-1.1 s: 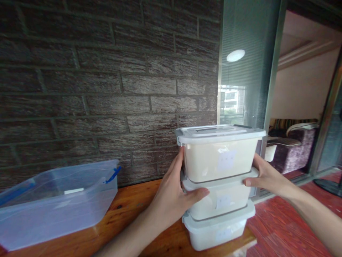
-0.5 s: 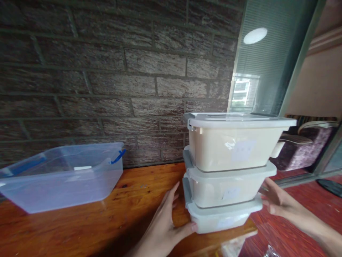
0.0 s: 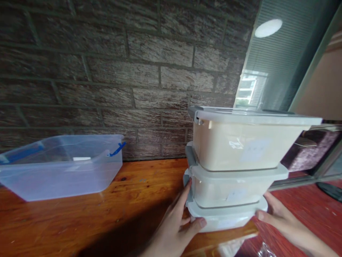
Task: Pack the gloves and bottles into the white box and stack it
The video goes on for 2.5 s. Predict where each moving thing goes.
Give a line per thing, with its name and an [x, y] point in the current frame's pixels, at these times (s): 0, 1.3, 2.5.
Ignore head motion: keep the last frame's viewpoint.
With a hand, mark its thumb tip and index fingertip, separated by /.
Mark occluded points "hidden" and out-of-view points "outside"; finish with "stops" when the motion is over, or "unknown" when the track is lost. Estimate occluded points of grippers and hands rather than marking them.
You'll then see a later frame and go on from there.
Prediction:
stack of three white lidded boxes: [238, 177] [213, 163] [202, 146]
left hand: [202, 219]/[190, 185] [195, 188]/[185, 166] [191, 164]/[183, 150]
right hand: [258, 211]/[249, 188] [235, 184]/[232, 165] [221, 163]/[218, 150]

